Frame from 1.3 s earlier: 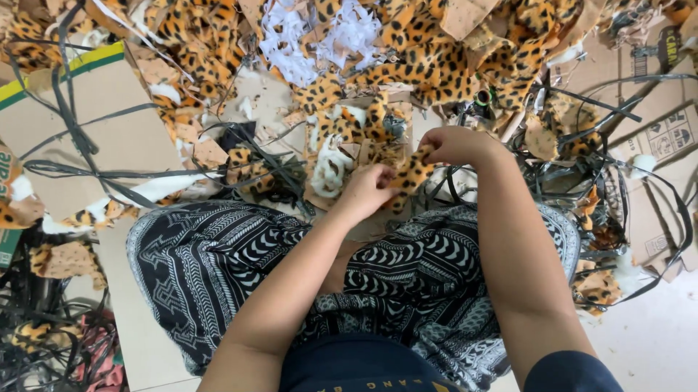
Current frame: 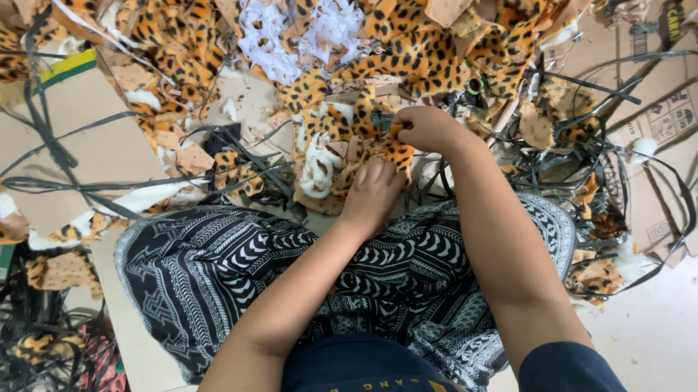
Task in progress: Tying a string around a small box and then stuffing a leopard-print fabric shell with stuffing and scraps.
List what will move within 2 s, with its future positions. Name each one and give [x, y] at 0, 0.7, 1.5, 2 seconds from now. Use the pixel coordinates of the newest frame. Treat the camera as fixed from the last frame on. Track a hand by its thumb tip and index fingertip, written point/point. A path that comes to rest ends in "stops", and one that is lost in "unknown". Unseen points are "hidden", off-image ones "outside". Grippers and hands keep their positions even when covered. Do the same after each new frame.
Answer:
leopard-print fabric piece: [397, 150] [386, 122] [357, 120] [357, 123]
small tan fabric scrap: hidden [471, 126] [403, 160] [395, 151]
left hand: [400, 183]/[403, 178] [386, 120]/[380, 141] [352, 124]/[343, 115] [352, 127]/[339, 120]
right hand: [403, 139]/[393, 135] [472, 128]/[472, 120] [391, 151]/[395, 149] [396, 170]/[410, 146]

